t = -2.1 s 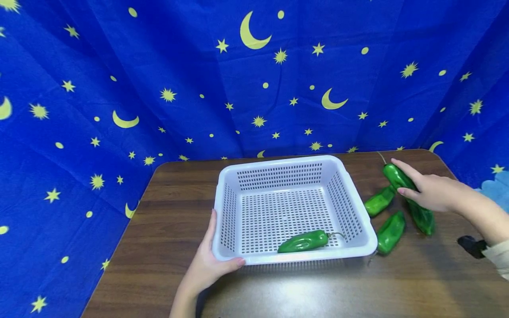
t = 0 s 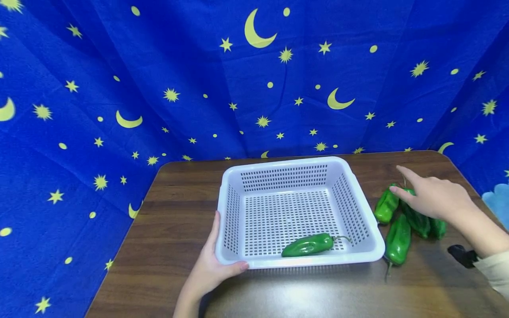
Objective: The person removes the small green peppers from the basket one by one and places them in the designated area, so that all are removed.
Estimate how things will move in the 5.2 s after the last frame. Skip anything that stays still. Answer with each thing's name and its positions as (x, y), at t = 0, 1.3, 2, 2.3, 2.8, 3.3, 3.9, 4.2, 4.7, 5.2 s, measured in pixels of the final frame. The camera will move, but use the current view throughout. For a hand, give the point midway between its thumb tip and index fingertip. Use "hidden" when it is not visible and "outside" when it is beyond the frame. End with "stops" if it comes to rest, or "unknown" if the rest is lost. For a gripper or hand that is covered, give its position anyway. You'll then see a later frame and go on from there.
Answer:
green pepper: (309, 245) (309, 245) (309, 245) (309, 245) (309, 245) (307, 244) (305, 223) (314, 202) (347, 182) (403, 188)
right hand: (393, 178) (318, 188) (302, 227) (302, 237) (302, 244) (300, 245) (299, 226) (307, 203) (341, 182) (393, 186)

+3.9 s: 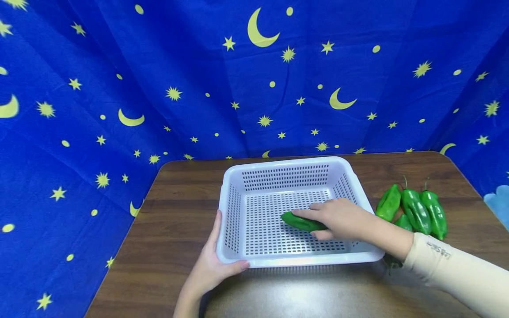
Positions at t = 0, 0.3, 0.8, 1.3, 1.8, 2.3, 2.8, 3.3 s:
green pepper: (306, 223) (315, 202) (349, 181) (405, 189) (452, 209) (474, 224) (468, 230) (463, 232)
right hand: (300, 225) (309, 203) (343, 182) (395, 186) (443, 204) (466, 216) (461, 223) (456, 224)

